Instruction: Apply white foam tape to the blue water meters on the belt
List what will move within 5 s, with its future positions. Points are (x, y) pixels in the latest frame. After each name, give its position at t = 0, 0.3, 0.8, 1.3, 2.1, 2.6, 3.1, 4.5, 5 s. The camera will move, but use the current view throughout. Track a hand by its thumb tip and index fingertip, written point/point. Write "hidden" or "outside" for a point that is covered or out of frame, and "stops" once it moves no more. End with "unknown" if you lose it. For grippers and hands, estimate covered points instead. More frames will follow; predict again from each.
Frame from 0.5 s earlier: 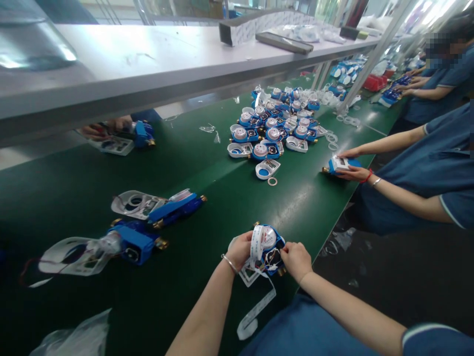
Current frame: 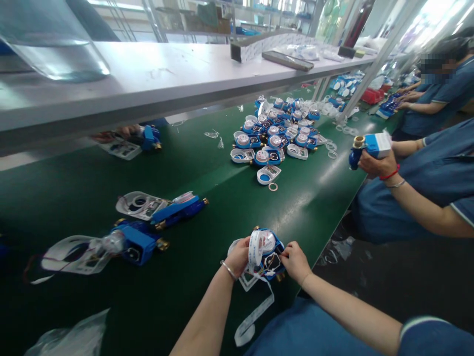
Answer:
white foam tape roll: (255, 251) (226, 297) (228, 312) stops
small black battery: (281, 251) (279, 237) hidden hidden hidden hidden hidden hidden hidden
left hand: (259, 246)/(262, 243) (227, 287)/(226, 286) (259, 264)/(255, 257) (266, 254)/(266, 259) (269, 257)/(268, 238) (271, 253)/(273, 246) (271, 253)/(273, 246) unknown
right hand: (284, 256)/(283, 262) (283, 236)/(278, 237) (279, 252)/(278, 246) (276, 251)/(279, 250) (276, 250)/(277, 253) (275, 250)/(277, 253) (279, 252)/(269, 238) unknown

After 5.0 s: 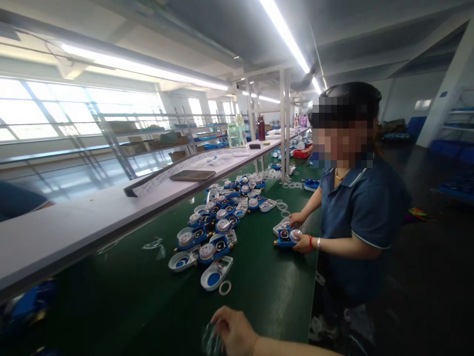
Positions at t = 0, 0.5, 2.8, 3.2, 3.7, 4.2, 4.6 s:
blue water meter with white lid: hidden outside (271, 236) stops
right hand: (223, 329)/(214, 325) outside outside outside outside outside outside

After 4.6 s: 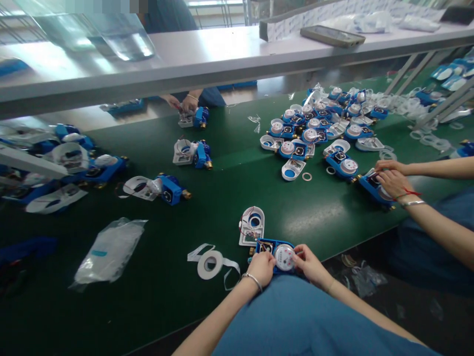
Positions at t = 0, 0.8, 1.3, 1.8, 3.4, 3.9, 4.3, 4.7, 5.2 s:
white foam tape roll: (210, 264) (210, 264) (210, 264) (210, 264) (210, 264) (207, 268) (206, 254) (201, 281) (211, 293)
blue water meter with white lid: (273, 254) (270, 244) (272, 244) (272, 247) (272, 248) (252, 255) (246, 257) (250, 265) (250, 265)
small black battery: hidden hidden hidden hidden hidden hidden hidden (250, 217) (239, 246)
left hand: (274, 260)/(274, 266) (286, 261)/(276, 265) (284, 259)/(277, 264) (282, 262)/(277, 266) (273, 268)/(270, 265) (199, 265)/(191, 262) (198, 250)/(202, 241) (202, 269)/(210, 250) (218, 283)/(227, 260)
right hand: (292, 258)/(295, 255) (285, 246)/(283, 243) (289, 257)/(284, 250) (286, 248)/(284, 250) (334, 274)/(333, 273) (267, 234)/(266, 235) (243, 215)/(244, 209) (256, 218)/(257, 218) (230, 267)/(228, 258)

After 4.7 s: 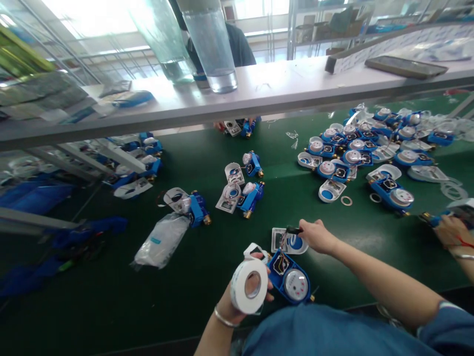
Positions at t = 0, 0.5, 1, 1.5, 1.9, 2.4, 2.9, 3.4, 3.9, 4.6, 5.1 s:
white foam tape roll: (250, 286) (259, 303) (253, 339) outside (266, 350) outside (284, 318) (291, 306) (293, 313) (279, 298) (280, 294)
small black battery: (293, 230) (293, 261) (286, 281) (284, 280) (276, 274) (289, 254) (304, 275) (306, 263) (309, 259) (302, 286) (298, 287)
left hand: (258, 276)/(261, 257) (273, 294)/(275, 271) (267, 326)/(277, 306) outside (279, 342)/(281, 320) outside (276, 308)/(283, 288) (286, 296)/(291, 274) (284, 300)/(295, 286) (270, 287)/(282, 273) (278, 284)/(288, 277)
right hand: (300, 233)/(300, 233) (285, 281)/(282, 271) (279, 301)/(272, 284) (276, 290)/(276, 295) (268, 291)/(264, 285) (298, 249)/(285, 247) (301, 296)/(291, 274) (296, 275)/(293, 259) (316, 250)/(304, 245) (312, 299)/(304, 282) (304, 305)/(297, 299)

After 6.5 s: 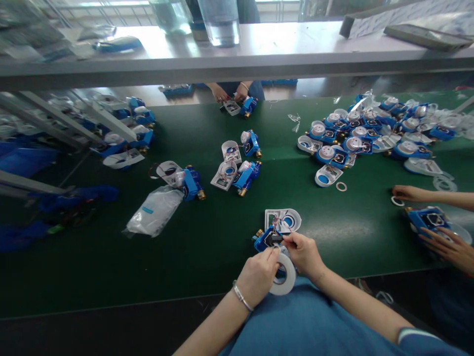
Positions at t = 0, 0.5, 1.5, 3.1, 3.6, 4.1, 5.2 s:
white foam tape roll: (281, 274) (228, 266) hidden hidden hidden hidden (226, 255)
blue water meter with white lid: (275, 243) (275, 243) (290, 236) hidden (362, 160) (368, 161) (368, 161)
blue water meter with white lid: (244, 176) (244, 176) (244, 176) (244, 176) (244, 176) (244, 176) (280, 235)
small black battery: (278, 238) (312, 209) hidden hidden hidden hidden hidden
left hand: (284, 268)/(289, 260) (222, 260)/(227, 244) unknown
right hand: (285, 239)/(283, 242) (315, 215)/(316, 216) (300, 218)/(295, 216) unknown

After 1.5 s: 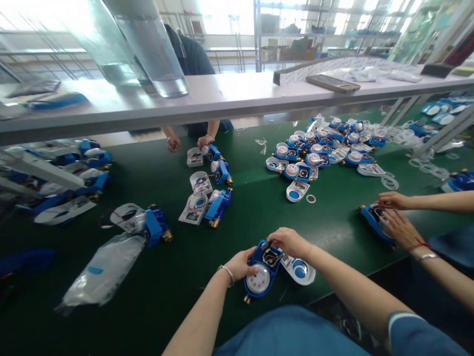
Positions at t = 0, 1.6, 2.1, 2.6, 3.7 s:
blue water meter with white lid: (265, 267) hidden (324, 176) (329, 176) (329, 176)
blue water meter with white lid: (213, 207) (213, 207) (213, 207) (213, 207) (258, 267)

